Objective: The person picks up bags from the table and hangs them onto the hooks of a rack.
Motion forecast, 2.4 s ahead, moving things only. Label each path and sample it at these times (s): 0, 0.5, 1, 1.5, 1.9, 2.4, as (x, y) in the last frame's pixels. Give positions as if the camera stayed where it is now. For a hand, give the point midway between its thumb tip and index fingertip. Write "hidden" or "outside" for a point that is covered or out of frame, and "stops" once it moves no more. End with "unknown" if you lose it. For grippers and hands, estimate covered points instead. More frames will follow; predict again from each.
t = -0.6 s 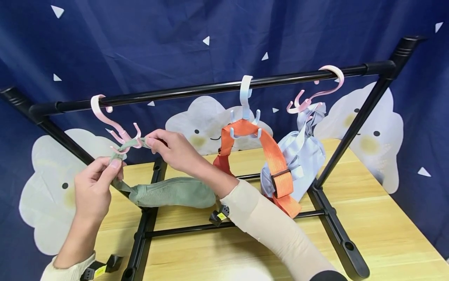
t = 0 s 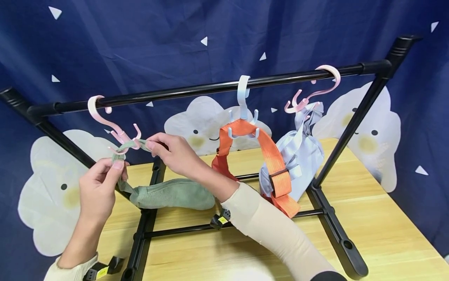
right hand: (144, 146) (147, 149) (158, 153) (171, 167) (182, 179) (194, 185)

